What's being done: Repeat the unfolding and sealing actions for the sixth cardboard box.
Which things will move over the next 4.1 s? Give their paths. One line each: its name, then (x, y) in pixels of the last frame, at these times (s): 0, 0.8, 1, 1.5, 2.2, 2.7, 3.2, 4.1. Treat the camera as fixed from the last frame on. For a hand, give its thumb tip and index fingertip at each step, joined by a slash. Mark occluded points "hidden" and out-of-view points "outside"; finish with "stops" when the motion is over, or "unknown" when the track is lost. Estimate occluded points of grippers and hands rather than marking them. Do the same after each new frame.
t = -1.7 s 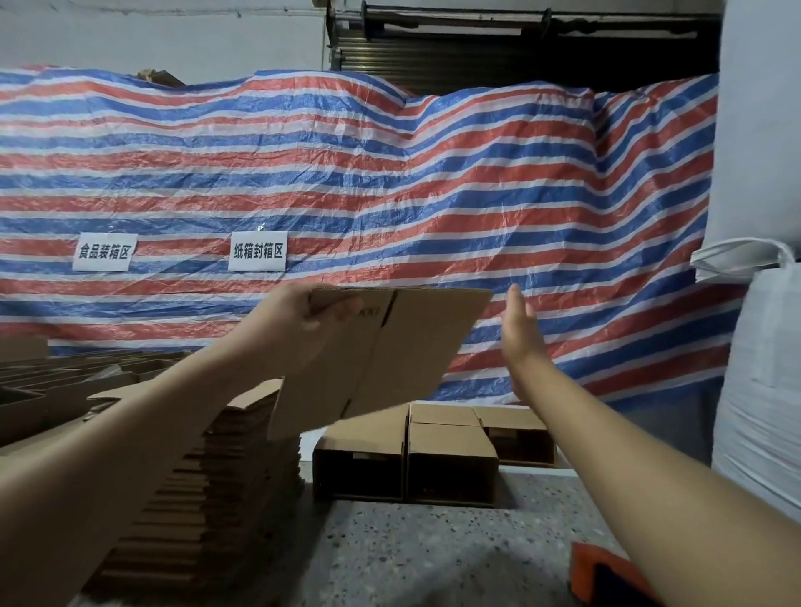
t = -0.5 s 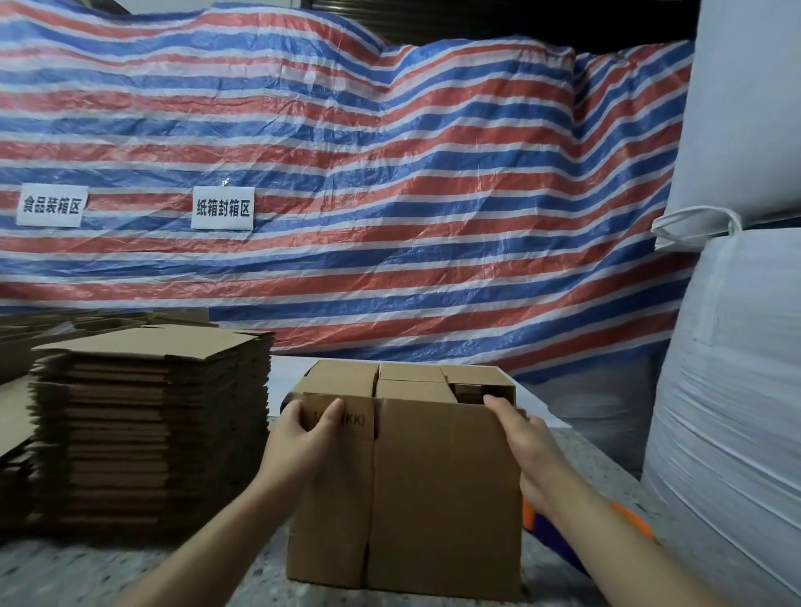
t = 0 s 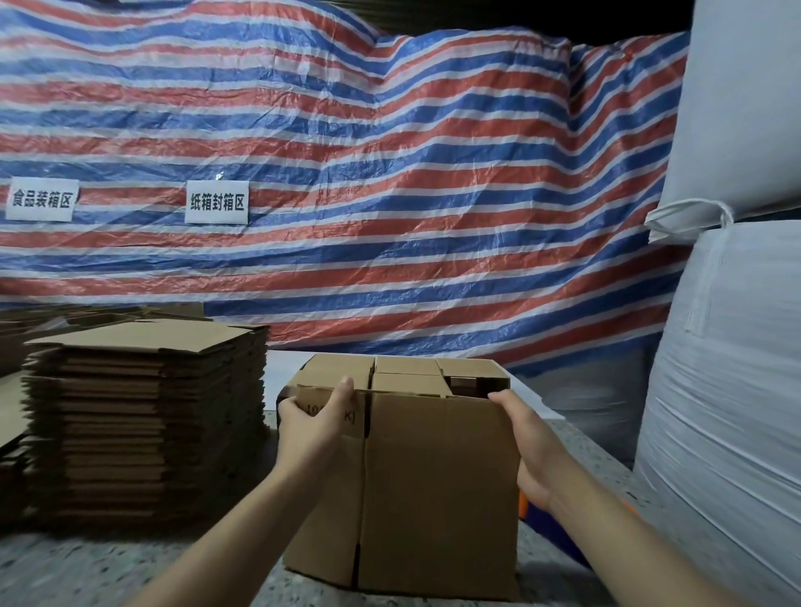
brown cardboard box: (403, 491) (420, 503) (425, 502) (420, 505) (421, 505) (422, 506) (421, 518) (422, 521)
left hand: (344, 375)/(310, 393) (351, 390)/(377, 420) (340, 382)/(384, 416) (369, 420)/(389, 436) (371, 432)/(381, 435) (325, 405)/(381, 415) (366, 432)/(372, 424) (364, 431)/(367, 420)
right hand: (489, 391)/(463, 419) (518, 399)/(469, 412) (502, 417)/(466, 430) (509, 419)/(463, 436) (481, 423)/(464, 451) (483, 423)/(467, 431) (491, 416)/(463, 419) (483, 431)/(471, 423)

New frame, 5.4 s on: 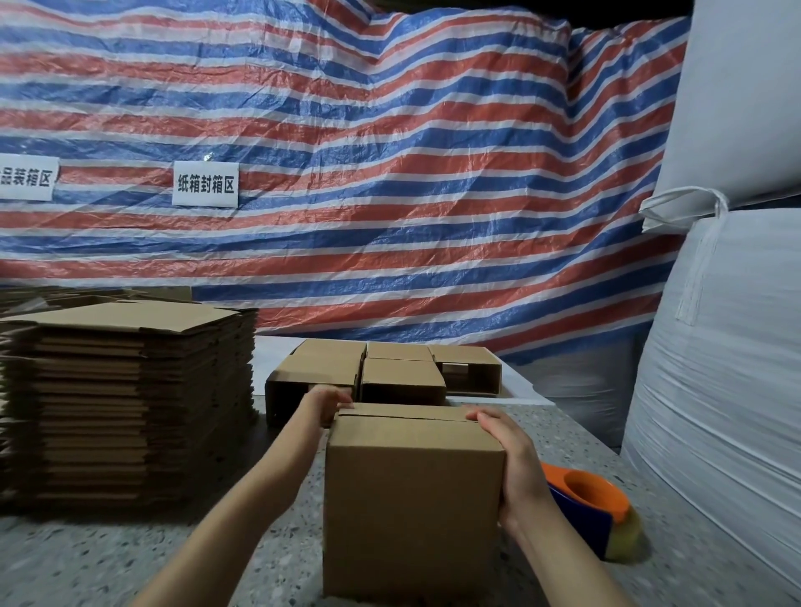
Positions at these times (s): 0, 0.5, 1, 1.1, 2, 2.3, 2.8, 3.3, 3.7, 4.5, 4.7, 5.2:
orange and blue tape dispenser: (589, 509) (589, 509) (560, 508) (558, 508) (491, 349) (476, 366) (464, 370) (463, 369) (493, 375) (481, 380) (477, 380) (471, 379)
left hand: (340, 403)/(361, 402) (450, 446)/(443, 402) (450, 447)/(438, 418) (449, 447)/(435, 420) (451, 450)/(441, 405) (418, 401)/(432, 415) (374, 321)/(388, 350) (382, 355)/(390, 358) (349, 366)/(363, 375) (330, 384)/(331, 413) (323, 397)/(326, 412) (330, 393)/(335, 415)
right hand: (475, 412)/(459, 416) (475, 407)/(456, 416) (514, 468)/(552, 468) (516, 480)/(554, 472) (479, 292)/(476, 338) (456, 314)/(462, 348) (436, 319)/(444, 350) (437, 320)/(442, 349) (449, 327)/(468, 355) (421, 356)/(460, 364) (416, 359)/(458, 365) (411, 364)/(448, 370)

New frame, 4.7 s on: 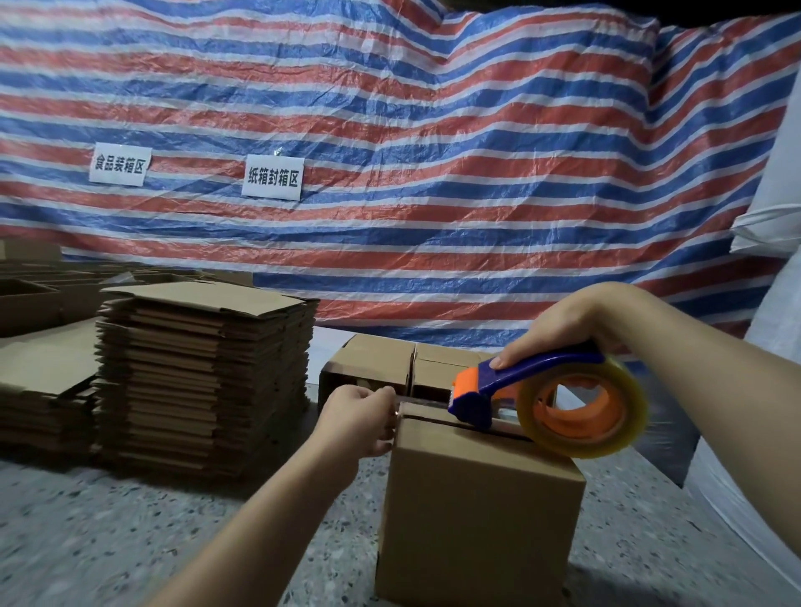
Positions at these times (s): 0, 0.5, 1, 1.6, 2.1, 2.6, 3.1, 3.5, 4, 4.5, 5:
orange and blue tape dispenser: (558, 398) (549, 396) (547, 398) (549, 401) (550, 401) (549, 402) (554, 400) (570, 402) (633, 432) (640, 434) (694, 455)
left hand: (387, 396)/(391, 411) (396, 392)/(400, 416) (391, 407)/(395, 429) (395, 410)/(396, 439) (395, 427)/(381, 462) (425, 430)/(399, 388) (456, 437)/(429, 391) (461, 456)/(427, 402) (489, 463)/(423, 436) (529, 486)/(477, 422) (533, 484)/(487, 416)
right hand: (491, 368)/(529, 378) (483, 372)/(518, 383) (480, 370)/(514, 384) (482, 369)/(512, 385) (482, 372)/(515, 385) (482, 369)/(510, 380) (482, 372)/(508, 382) (507, 373)/(546, 383) (562, 401)/(596, 412) (575, 404)/(601, 416) (615, 423)/(648, 436)

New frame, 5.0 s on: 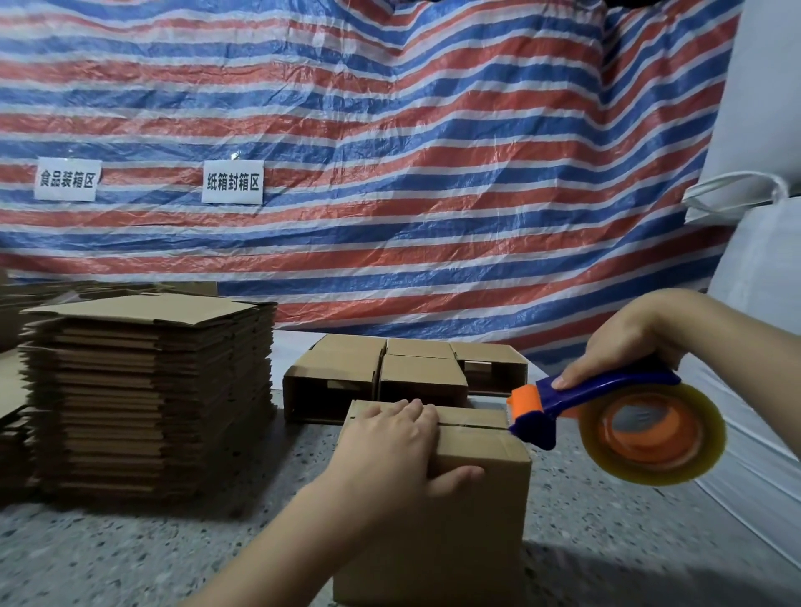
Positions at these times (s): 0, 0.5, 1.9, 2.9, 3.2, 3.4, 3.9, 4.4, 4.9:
orange and blue tape dispenser: (627, 424) (629, 426) (590, 515) (619, 521) stops
left hand: (480, 469)/(439, 405) (535, 481)/(500, 411) (542, 482)/(522, 417) (537, 475)/(518, 413) (537, 475)/(517, 417) (539, 475)/(518, 421) (540, 474)/(517, 420) (541, 474)/(525, 421) (397, 355)/(387, 330)
right hand: (557, 400)/(598, 409) (556, 393)/(599, 408) (554, 438)/(590, 482) (530, 444)/(513, 424) (518, 460)/(513, 433) (517, 468)/(507, 432) (522, 462)/(501, 425) (540, 455)/(509, 460) (546, 439)/(523, 406)

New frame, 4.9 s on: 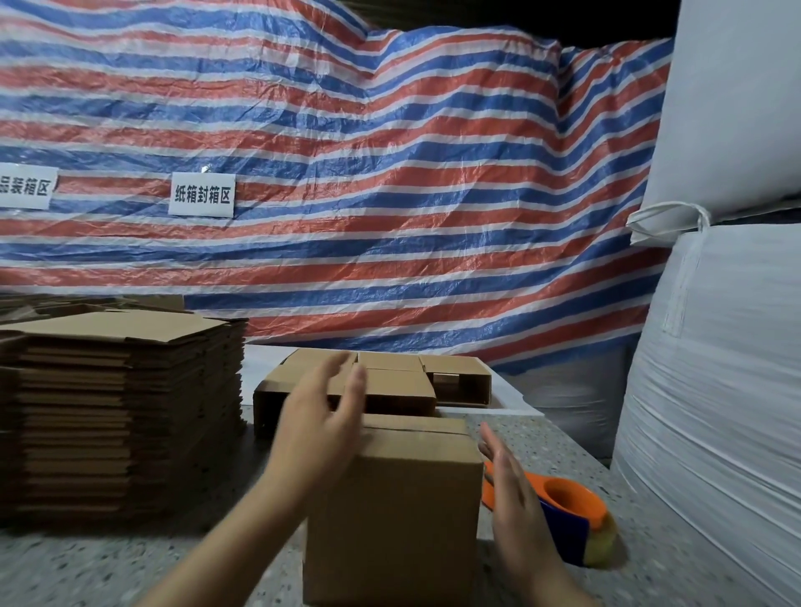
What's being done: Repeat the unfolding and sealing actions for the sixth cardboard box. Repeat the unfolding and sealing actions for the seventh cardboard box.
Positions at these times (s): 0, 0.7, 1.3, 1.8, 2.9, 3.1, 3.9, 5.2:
brown cardboard box: (392, 513) (392, 490) (384, 520) (464, 368) (475, 389) (470, 396) stops
brown cardboard box: (115, 325) (115, 325) (115, 325) (115, 325) (115, 325) (115, 325) (115, 325) (226, 258)
left hand: (364, 370)/(356, 347) (333, 412)/(338, 432) (304, 451)/(302, 475) (444, 361)/(412, 331) (460, 402)/(444, 389) (454, 372)/(439, 374) (299, 340)/(266, 365) (213, 255)/(224, 254)
right hand: (498, 444)/(480, 414) (460, 402)/(453, 446) (467, 469)/(457, 509) (512, 345)/(504, 355) (511, 375)/(517, 386) (510, 363)/(511, 374) (425, 371)/(438, 400) (387, 346)/(391, 365)

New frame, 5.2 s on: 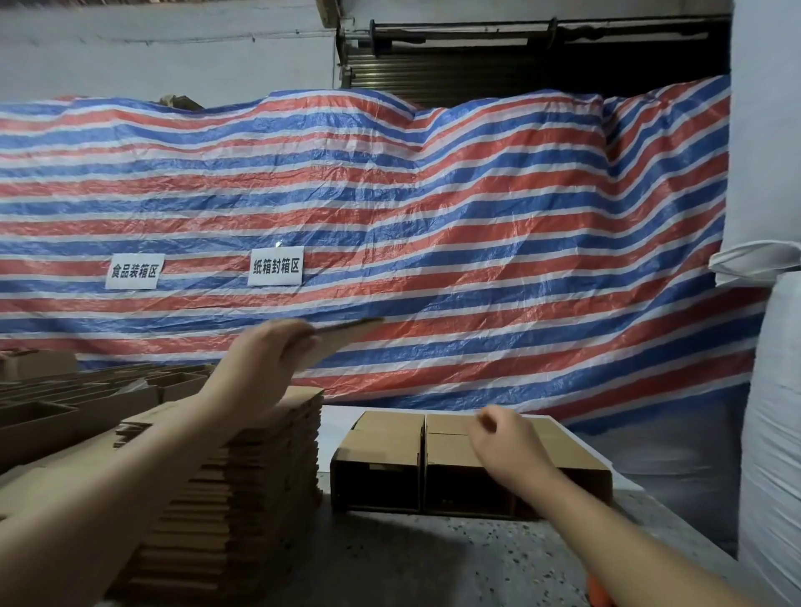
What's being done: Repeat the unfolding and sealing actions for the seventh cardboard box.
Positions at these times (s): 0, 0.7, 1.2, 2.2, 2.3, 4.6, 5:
brown cardboard box: (319, 340) (484, 387) (498, 546) outside outside outside outside
left hand: (309, 339)/(317, 336) (408, 268)/(420, 288) (408, 410)/(407, 433) (408, 465)/(385, 479) (405, 465)/(370, 478) (447, 534)/(471, 556) (443, 529)/(463, 534)
right hand: (468, 418)/(475, 440) (620, 262)/(565, 291) (608, 423)/(576, 455) (587, 481)/(563, 513) (590, 481)/(568, 516) (612, 548)/(592, 589) (620, 545)/(625, 596)

